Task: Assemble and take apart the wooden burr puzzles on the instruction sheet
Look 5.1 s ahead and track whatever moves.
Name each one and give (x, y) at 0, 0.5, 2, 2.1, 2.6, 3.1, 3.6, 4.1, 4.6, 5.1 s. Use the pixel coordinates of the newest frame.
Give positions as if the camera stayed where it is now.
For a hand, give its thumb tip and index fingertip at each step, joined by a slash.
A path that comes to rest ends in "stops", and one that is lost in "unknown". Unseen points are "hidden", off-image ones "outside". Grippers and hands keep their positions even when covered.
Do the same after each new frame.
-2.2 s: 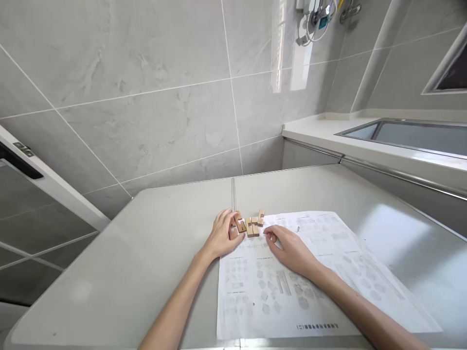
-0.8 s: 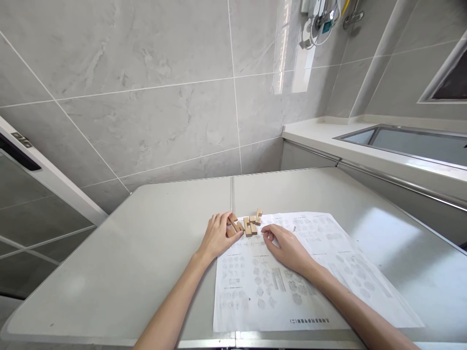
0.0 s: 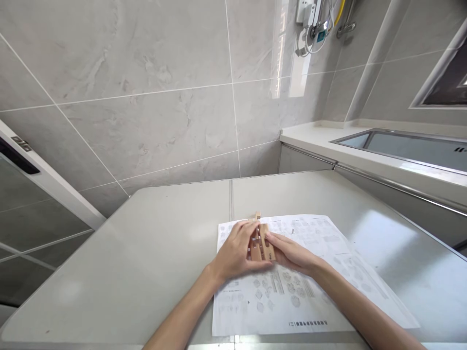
flat brown wooden burr puzzle pieces: (263, 245) (267, 248) (271, 239) (272, 239) (267, 240) (272, 234) (279, 232) (275, 232) stops
light notched wooden bar: (258, 216) (258, 216) hidden (232, 219) (231, 223) stops
left hand: (273, 269)/(263, 223) (274, 258)/(268, 227) (248, 234)/(249, 234) (252, 233)/(253, 237) (267, 237)/(265, 253) (259, 232)/(264, 244) (260, 233)/(264, 238) (265, 239)/(262, 249) (262, 234)/(260, 245) (259, 231)/(259, 242)
right hand: (264, 231)/(252, 237) (261, 239)/(257, 245) (266, 225)/(263, 231) (267, 226)/(262, 230) (266, 229)/(257, 226) (273, 219)/(265, 218) (277, 215)/(273, 216) (280, 215)/(274, 220) (273, 218)/(265, 221) (276, 219)/(273, 219)

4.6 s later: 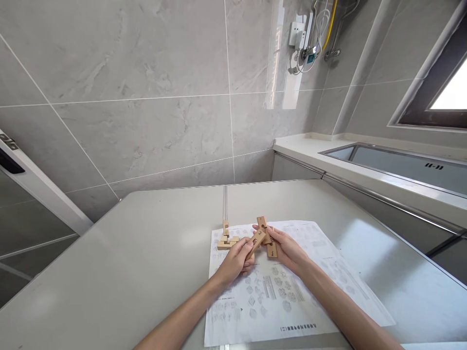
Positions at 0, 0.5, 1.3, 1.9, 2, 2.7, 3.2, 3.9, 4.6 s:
flat brown wooden burr puzzle pieces: (264, 236) (265, 237) (260, 232) (255, 233) (255, 233) (248, 233) stops
left hand: (255, 241)/(253, 252) (253, 238)/(252, 249) (248, 235)/(252, 236) (250, 242)/(256, 227) (250, 243)/(256, 227) (242, 236)/(245, 221) stops
right hand: (266, 225)/(258, 228) (269, 226)/(266, 226) (265, 224)/(257, 231) (253, 242)/(261, 259) (253, 241)/(262, 260) (255, 238)/(258, 250) (256, 240)/(267, 253) (253, 240)/(262, 253) (252, 241)/(248, 251)

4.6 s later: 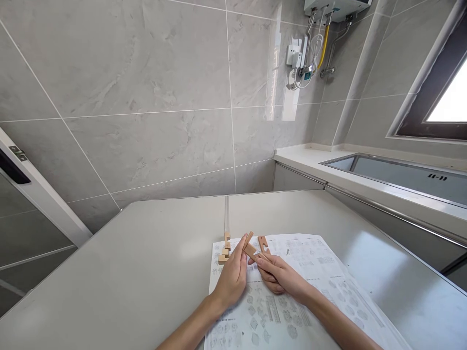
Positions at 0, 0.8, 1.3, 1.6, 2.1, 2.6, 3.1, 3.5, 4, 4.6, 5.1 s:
flat brown wooden burr puzzle pieces: (252, 248) (253, 247) (256, 246) (259, 245) (259, 244) (258, 251) (257, 249) (255, 242) (255, 244) (254, 254) (253, 259)
left hand: (246, 254)/(248, 234) (247, 255)/(252, 236) (248, 257)/(252, 237) (252, 261)/(254, 238) (251, 262)/(255, 239) (248, 256)/(250, 237) (248, 252)/(251, 238) (245, 249)/(251, 240) (246, 252)/(253, 244) (242, 254)/(244, 238) (264, 286)/(250, 243)
right hand: (256, 256)/(252, 266) (256, 257)/(253, 269) (256, 256)/(259, 270) (255, 254)/(262, 271) (256, 253)/(260, 270) (265, 245)/(267, 252) (267, 254)/(266, 251) (271, 234)/(270, 248) (268, 237)/(262, 242) (262, 248)/(257, 253) (258, 254)/(251, 256)

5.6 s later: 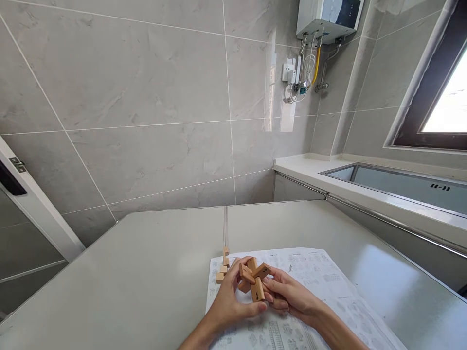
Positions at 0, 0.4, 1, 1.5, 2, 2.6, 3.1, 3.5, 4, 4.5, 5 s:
flat brown wooden burr puzzle pieces: (254, 278) (255, 262) (300, 245) (311, 245) stops
light notched wooden bar: (220, 278) (220, 278) (220, 278) (229, 282) (228, 283) (234, 296) (236, 308) (239, 299) (241, 304) (250, 304) (247, 307)
light notched wooden bar: (226, 257) (226, 257) hidden hidden hidden hidden (247, 277) (251, 272) (258, 274) (260, 270) (260, 265)
light notched wooden bar: (230, 271) (230, 271) (230, 271) (234, 272) (233, 271) (239, 280) (242, 288) (248, 285) (255, 286) stops
left hand: (266, 309)/(256, 261) (246, 271)/(252, 253) (242, 274)/(230, 244) (243, 280)/(230, 245) (242, 278)/(235, 250) (253, 291)/(251, 262) (249, 318)/(240, 273) (254, 307)/(242, 285) (251, 301)/(243, 277) (247, 291)/(237, 290) (249, 312)/(236, 294)
right hand: (259, 276)/(254, 280) (262, 272)/(263, 282) (294, 243)/(296, 244) (303, 242)/(305, 247) (287, 246)/(292, 256) (263, 263)/(268, 269) (261, 269)/(263, 274) (262, 276)/(257, 269) (264, 274)/(257, 270) (264, 269)/(258, 269) (263, 262)/(263, 267)

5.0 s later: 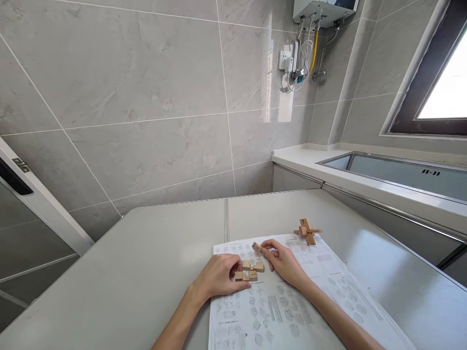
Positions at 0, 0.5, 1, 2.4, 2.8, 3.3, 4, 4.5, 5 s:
light notched wooden bar: (246, 276) (247, 277) (247, 277) (247, 262) (252, 268) (255, 273) (255, 271) (247, 255) (240, 253)
light notched wooden bar: (259, 249) (258, 248) (259, 246) (257, 248) (256, 262) (251, 266) (255, 263) (243, 249) (241, 246)
left hand: (249, 289)/(237, 275) (246, 262)/(244, 261) (245, 261)/(238, 270) (246, 253)/(252, 245) (248, 256)/(255, 250) (249, 257)/(258, 253) (254, 262)/(263, 256) (244, 248)/(245, 250) (239, 244)/(242, 243)
right hand: (261, 247)/(261, 251) (260, 247)/(259, 251) (259, 251)/(258, 247) (266, 242)/(260, 242) (261, 256)/(256, 252) (257, 263)/(255, 256) (255, 262)/(257, 259) (259, 254)/(258, 251) (257, 266)/(256, 265)

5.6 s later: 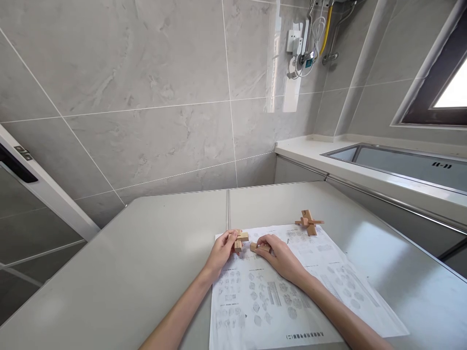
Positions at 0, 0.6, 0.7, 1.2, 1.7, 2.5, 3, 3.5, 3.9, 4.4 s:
light notched wooden bar: (238, 244) (235, 240) (236, 239) (241, 237) (248, 245) (251, 250) (252, 249) (254, 249) (272, 225) (293, 224)
light notched wooden bar: (242, 237) (240, 235) (240, 234) (245, 237) (246, 239) (249, 245) (249, 243) (254, 248) (272, 225) (293, 224)
light notched wooden bar: (259, 249) (259, 250) (260, 249) (252, 245) (256, 245) (254, 247) (253, 245) (254, 249) (272, 225) (293, 224)
left hand: (238, 230)/(245, 235) (233, 227)/(242, 234) (233, 227)/(242, 233) (242, 234)/(245, 231) (249, 243)/(249, 232) (257, 264)/(256, 241) (258, 262)/(253, 233) (261, 270)/(258, 238) (249, 243)/(246, 232) (251, 246)/(250, 240)
right hand: (257, 247)/(259, 249) (260, 253)/(261, 249) (261, 251)/(264, 252) (259, 246)/(254, 249) (260, 248)/(258, 246) (260, 250)/(254, 248) (259, 243)/(256, 245) (260, 242)/(264, 262) (274, 225)/(277, 238) (292, 217)/(291, 228)

